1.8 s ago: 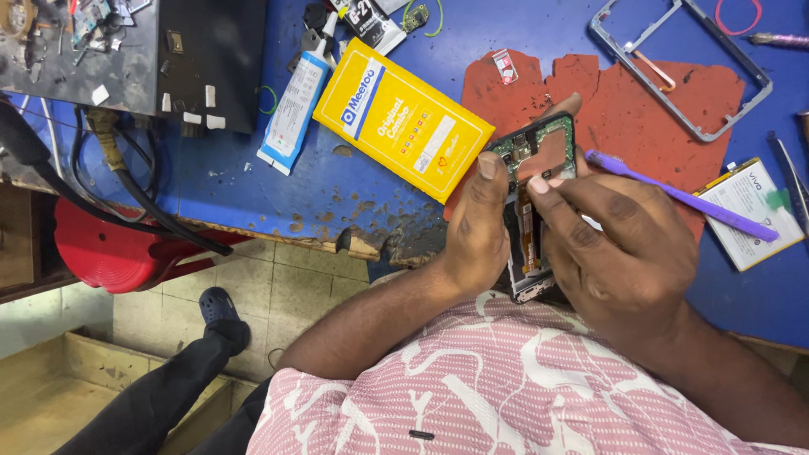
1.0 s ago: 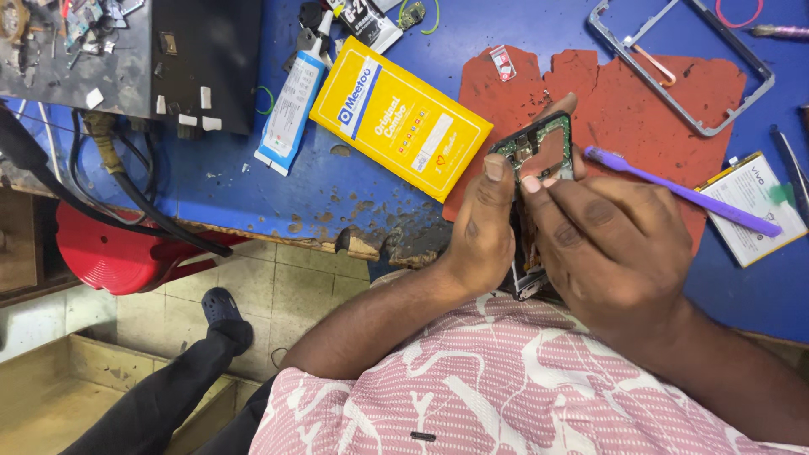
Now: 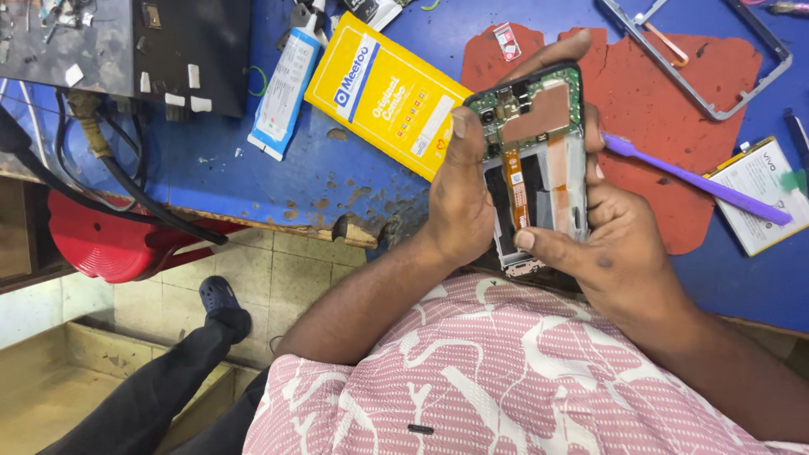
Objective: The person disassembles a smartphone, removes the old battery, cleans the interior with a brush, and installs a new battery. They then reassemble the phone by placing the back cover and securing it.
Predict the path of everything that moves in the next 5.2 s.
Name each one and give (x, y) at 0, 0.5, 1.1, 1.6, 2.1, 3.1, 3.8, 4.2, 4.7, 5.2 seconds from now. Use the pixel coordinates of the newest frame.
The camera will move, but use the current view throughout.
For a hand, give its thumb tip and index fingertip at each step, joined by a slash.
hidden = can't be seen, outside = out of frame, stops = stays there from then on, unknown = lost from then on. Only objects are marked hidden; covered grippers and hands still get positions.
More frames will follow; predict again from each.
opened smartphone: (531, 171) (543, 173) (572, 153) (573, 153) (564, 157) (560, 150) (569, 146) (568, 146) (550, 159) (534, 168)
left hand: (449, 123)/(567, 67) (458, 129)/(589, 64) (555, 190)/(538, 113) (549, 182)/(547, 164) (539, 164)/(550, 143) (541, 143)/(549, 132) (568, 170)/(557, 125) (561, 160)/(557, 128) (540, 158)/(554, 122) (443, 123)/(551, 76)
right hand: (524, 237)/(527, 203) (529, 241)/(529, 215) (554, 217)/(553, 187) (549, 216)/(553, 183) (542, 221)/(547, 193) (542, 216)/(544, 178) (562, 203)/(574, 162) (560, 206)/(577, 167) (554, 220)/(562, 169) (547, 228)/(563, 164)

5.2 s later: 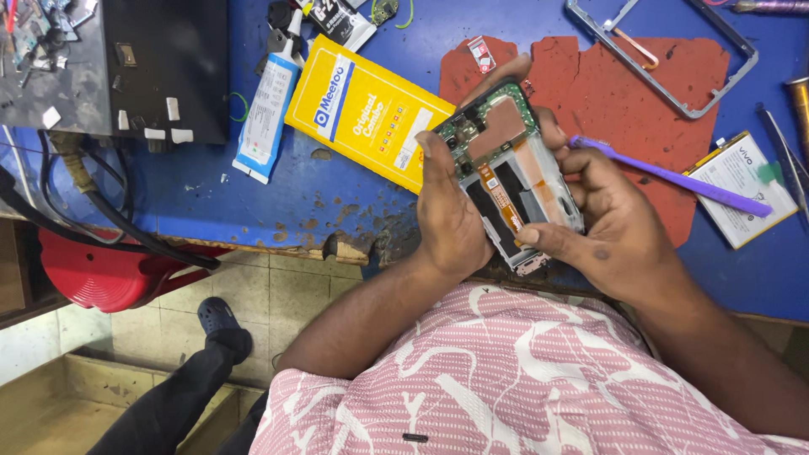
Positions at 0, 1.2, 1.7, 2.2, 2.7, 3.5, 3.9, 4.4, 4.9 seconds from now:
opened smartphone: (508, 174) (517, 178) (514, 178) (515, 197) (517, 194) (523, 191) (511, 180) (499, 167) (498, 169)
left hand: (412, 139)/(517, 86) (465, 208)/(528, 93) (477, 225)/(518, 99) (440, 213)/(538, 126) (453, 200)/(541, 118) (481, 209)/(544, 117) (470, 204)/(530, 100) (446, 214)/(498, 94) (430, 212)/(492, 87)
right hand: (528, 232)/(540, 168) (552, 189)/(564, 168) (564, 191)/(586, 151) (556, 191)/(568, 160) (565, 183)/(571, 163) (596, 196)/(586, 180) (558, 221)/(581, 178) (509, 219)/(551, 198) (505, 240)/(532, 213)

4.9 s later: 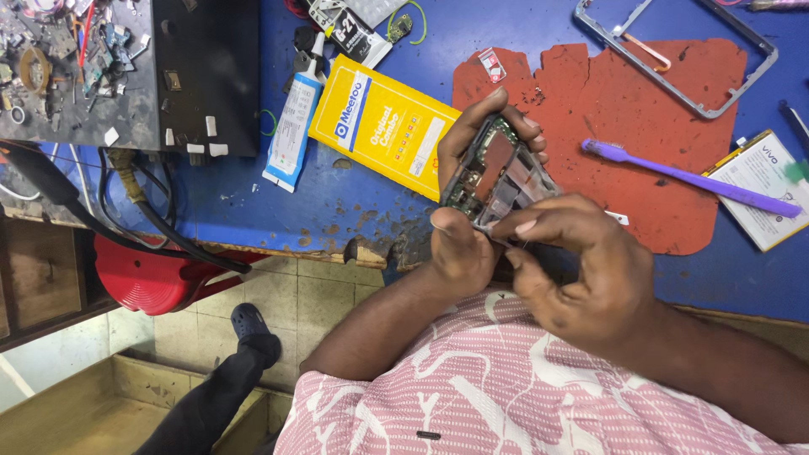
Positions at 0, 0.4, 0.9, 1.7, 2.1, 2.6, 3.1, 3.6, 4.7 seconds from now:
opened smartphone: (503, 182) (497, 188) (516, 195) (510, 199) (506, 191) (490, 183) (488, 186) (480, 185) (503, 211)
left hand: (436, 223)/(497, 106) (399, 175)/(499, 109) (430, 177)/(537, 121) (422, 168)/(532, 116) (408, 166)/(508, 109) (384, 182)/(476, 106) (398, 218)/(469, 109) (385, 217)/(449, 109) (399, 241)/(505, 147)
right hand: (515, 250)/(538, 223) (535, 233)/(516, 221) (526, 234)/(493, 220) (532, 242)/(510, 223) (545, 252)/(529, 229) (579, 208)/(591, 185) (552, 234)/(572, 230) (507, 261)/(519, 248) (501, 247)/(579, 140)

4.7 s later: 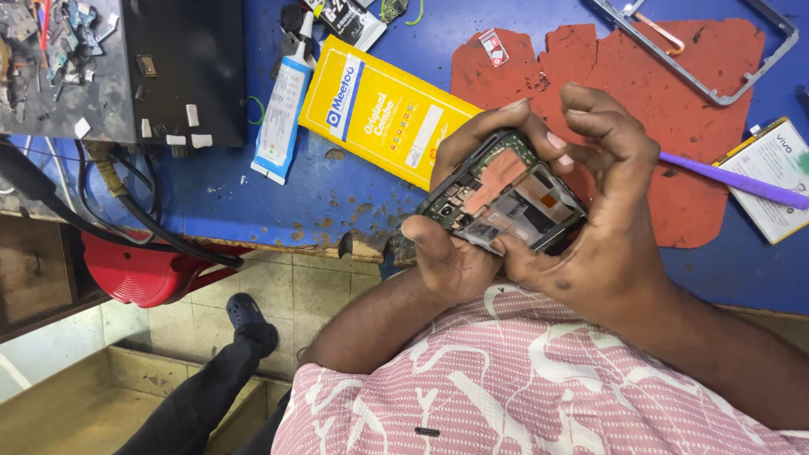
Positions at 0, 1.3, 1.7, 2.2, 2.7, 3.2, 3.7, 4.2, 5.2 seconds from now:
opened smartphone: (506, 200) (515, 188) (529, 185) (533, 187) (552, 180) (562, 177) (556, 177) stops
purple toothbrush: (708, 171) (708, 171) (687, 172) (793, 72) stops
white Vivo battery: (769, 179) (769, 179) (769, 179) (768, 174) (686, 179) (591, 183) (585, 178) (575, 180) (577, 188)
left hand: (396, 231)/(509, 131) (523, 202)/(496, 95) (503, 219)/(488, 87) (513, 230)/(491, 99) (531, 224)/(496, 97) (552, 228)/(502, 104) (553, 228)/(490, 112) (542, 233)/(486, 107) (547, 222)/(506, 104)
right hand: (503, 236)/(588, 124) (576, 195)/(593, 160) (737, 210)/(754, 188) (729, 238)/(787, 178) (715, 220)/(755, 179) (596, 225)/(607, 212) (590, 215)/(595, 209) (572, 251)/(573, 204) (574, 256)/(590, 189)

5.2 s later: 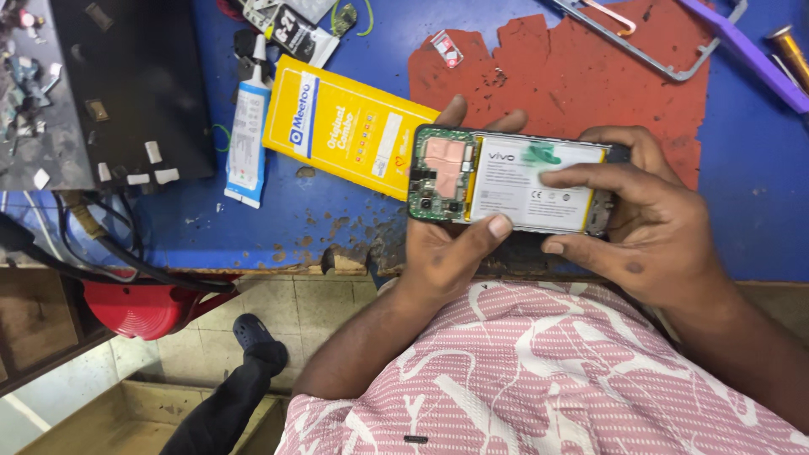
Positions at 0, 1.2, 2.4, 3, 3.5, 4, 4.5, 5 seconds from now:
opened smartphone: (516, 181) (507, 214) (502, 228) (509, 228) (514, 233) (507, 220) (498, 206) (498, 204)
white Vivo battery: (535, 185) (542, 222) (543, 242) (543, 245) (547, 250) (541, 238) (509, 231) (485, 244)
left hand: (508, 222)/(458, 109) (512, 237)/(516, 180) (514, 258)/(531, 205) (520, 262)/(532, 186) (531, 265)/(548, 209) (518, 253)/(531, 182) (513, 237)/(522, 168) (518, 233)/(524, 164)
right hand: (546, 250)/(551, 183) (606, 200)/(577, 192) (556, 234)/(544, 213) (567, 223)/(539, 208) (550, 226)/(546, 218) (568, 216)/(539, 203) (546, 218)/(533, 194) (545, 210)/(505, 187)

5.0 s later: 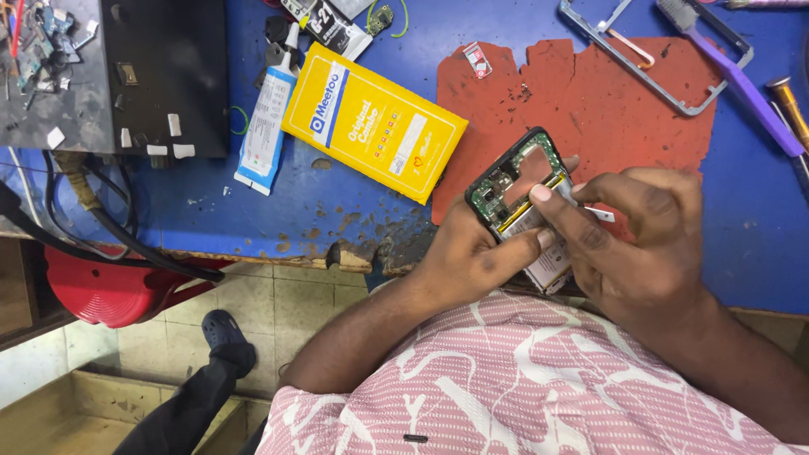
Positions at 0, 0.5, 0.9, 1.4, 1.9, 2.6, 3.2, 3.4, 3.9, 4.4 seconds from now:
opened smartphone: (526, 209) (516, 178) (525, 166) stops
white Vivo battery: (541, 236) (542, 205) hidden hidden hidden hidden hidden hidden hidden hidden
left hand: (541, 238)/(555, 173) (533, 212)/(537, 143) (568, 230)/(496, 101) (566, 225)/(496, 96) (572, 223)/(494, 97) (572, 226)/(494, 103) stops
right hand: (568, 218)/(540, 191) (532, 255)/(554, 166) (562, 243)/(563, 180) (582, 202)/(576, 183) (580, 206)/(587, 199) (580, 220)/(591, 210) (579, 219)/(593, 214) (581, 217)/(596, 215) (579, 216)/(592, 214) (580, 219)/(589, 214)

